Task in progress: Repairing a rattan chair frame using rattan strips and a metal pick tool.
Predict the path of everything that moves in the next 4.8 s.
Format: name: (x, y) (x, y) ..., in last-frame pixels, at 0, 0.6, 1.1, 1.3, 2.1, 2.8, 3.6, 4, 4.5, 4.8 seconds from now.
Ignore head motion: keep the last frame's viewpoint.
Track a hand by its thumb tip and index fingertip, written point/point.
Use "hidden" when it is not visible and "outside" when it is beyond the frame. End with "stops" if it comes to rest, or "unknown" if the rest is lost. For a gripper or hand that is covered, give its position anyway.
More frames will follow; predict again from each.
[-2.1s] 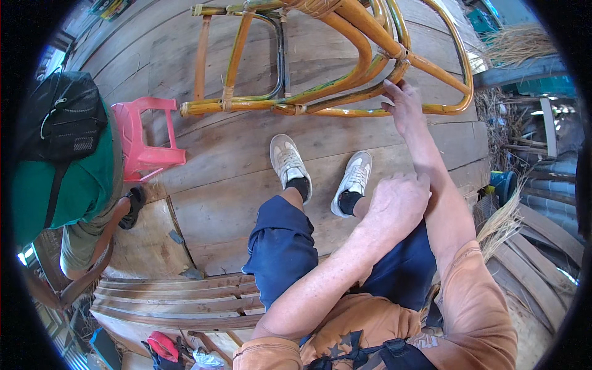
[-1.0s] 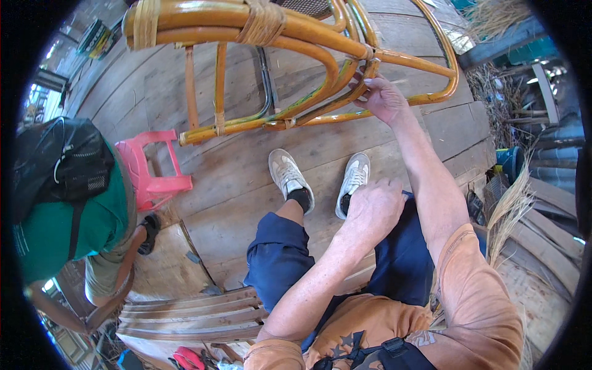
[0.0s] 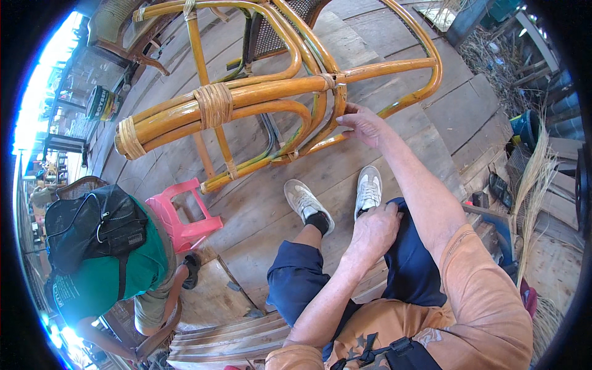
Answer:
left hand: (399, 215)/(391, 214) (349, 118)/(328, 104) (347, 107)/(329, 95) (346, 109)/(331, 96) (339, 115)/(324, 99) (343, 112)/(326, 99) (325, 127)/(337, 123) stops
right hand: (339, 118)/(334, 110) (402, 103)/(398, 94) unknown

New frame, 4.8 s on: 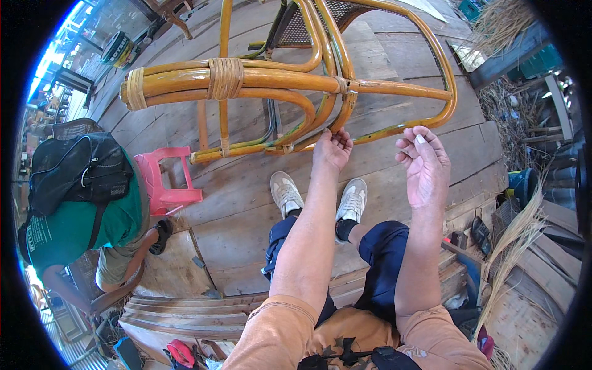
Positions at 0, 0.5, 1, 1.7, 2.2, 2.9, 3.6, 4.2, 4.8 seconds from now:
left hand: (328, 130)/(337, 128) (327, 131)/(338, 129) (319, 133)/(332, 130) (321, 129)/(335, 130) (320, 131)/(333, 131) (339, 148)/(321, 134) (336, 148)/(322, 131) (342, 151)/(322, 131) (318, 147)/(295, 132)

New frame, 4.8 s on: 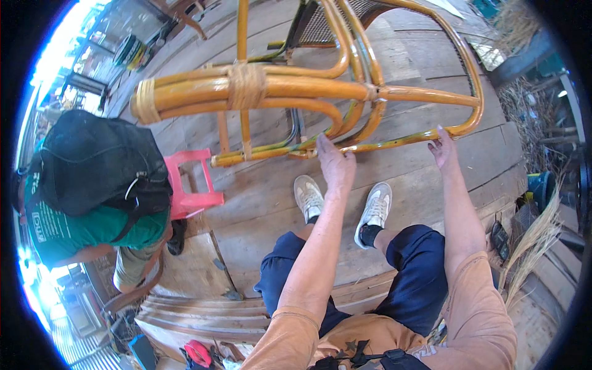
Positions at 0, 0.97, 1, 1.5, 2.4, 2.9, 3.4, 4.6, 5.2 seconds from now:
rattan chair frame: (338, 89) (372, 83) (374, 85) (355, 97) (364, 101) (420, 97) (454, 112) (295, 82) (275, 50)
left hand: (346, 152)/(322, 135) (329, 156)/(316, 133) (329, 159)/(316, 135) (302, 151)/(287, 133) (307, 140)/(293, 138) (422, 224)/(408, 189) (497, 226)/(509, 182) unknown
right hand: (439, 126)/(439, 128) (474, 176)/(471, 166) (474, 178)/(470, 168) (444, 218)/(439, 195) (505, 202)/(488, 180) (500, 190)/(492, 177) (466, 223)/(460, 208) (327, 208)/(304, 218) (360, 195)/(344, 197)

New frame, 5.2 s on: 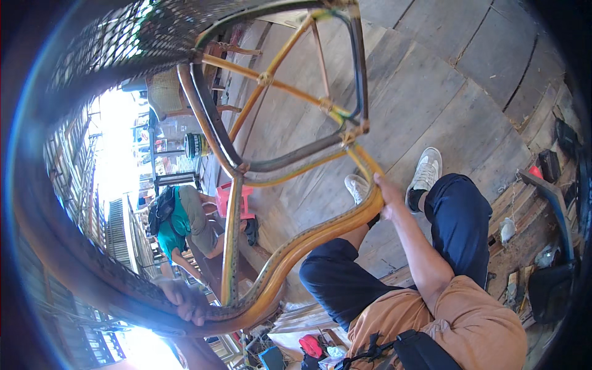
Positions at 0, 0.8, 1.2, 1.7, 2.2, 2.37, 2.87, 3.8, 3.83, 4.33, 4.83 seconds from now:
rattan chair frame: (236, 143) (286, 163) (291, 171) (297, 178) (299, 182) (299, 182) (300, 181) (299, 179) (299, 179) (299, 177) (292, 183)
left hand: (149, 307)/(176, 295) (240, 274)/(261, 262) (245, 279)/(262, 263) (250, 289)/(261, 268) (245, 294)/(258, 270) (244, 291)/(258, 270) (245, 293)/(257, 270) (245, 295)/(258, 271) (245, 295)/(258, 270) (244, 297)/(259, 272) (248, 292)/(257, 270)
right hand: (376, 175)/(368, 182) (419, 147)/(416, 154) (421, 146)/(425, 152) (410, 122)/(408, 106) (402, 122)/(395, 101) (401, 122)/(396, 101) (396, 130)/(397, 110) (398, 109)/(392, 99) (397, 108)/(392, 98) (397, 112)/(392, 101) (392, 99)/(392, 90)

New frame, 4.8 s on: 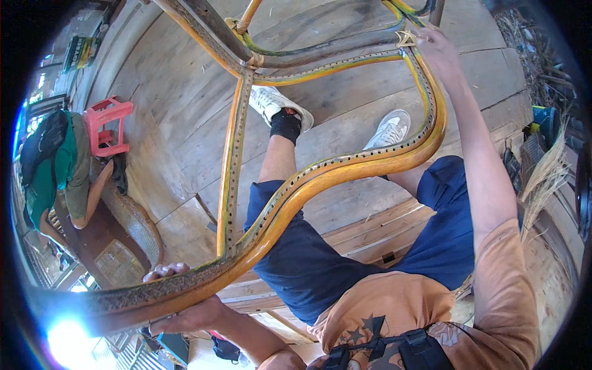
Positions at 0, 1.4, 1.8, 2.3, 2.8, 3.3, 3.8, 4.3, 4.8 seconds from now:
rattan chair frame: (250, 76) (237, 67) (228, 86) (249, 78) (259, 106) (252, 115) (253, 124) (243, 109) (247, 99)
left hand: (153, 338)/(146, 276) (158, 301)/(144, 265) (218, 277)/(215, 267) (265, 272)/(250, 254) (218, 268)/(215, 254) (233, 252)/(233, 240) (246, 236)/(241, 223) (301, 207)/(276, 186) (311, 202)/(280, 187)
right hand: (422, 43)/(421, 35) (362, 248)/(365, 239) (355, 217)/(354, 214) (354, 193)/(350, 182) (355, 185)/(353, 175) (352, 188)/(349, 178) (351, 189)/(349, 179) (356, 192)/(352, 186) (353, 199)/(351, 193)

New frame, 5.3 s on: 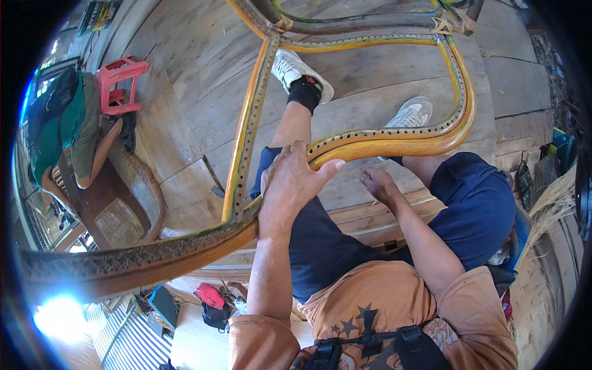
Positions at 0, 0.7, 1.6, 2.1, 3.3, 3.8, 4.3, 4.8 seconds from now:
rattan chair frame: (273, 51) (279, 43) (288, 49) (295, 66) (281, 89) (280, 89) (275, 91) (275, 92)
thin metal pick tool: hidden hidden hidden hidden (515, 165) (414, 131) (431, 124) (426, 140)
left hand: (334, 164)/(304, 150) (362, 129)/(339, 143) (325, 126)/(319, 120) (335, 137)/(313, 137) (351, 190)/(361, 176) (356, 191)/(365, 178) stops
right hand: (361, 176)/(362, 176) (352, 179)/(356, 183) (375, 210)/(375, 208) (474, 272)/(473, 270) (520, 174)/(505, 158) (435, 106)/(408, 99) (415, 126)/(400, 126) (431, 115)/(395, 128)

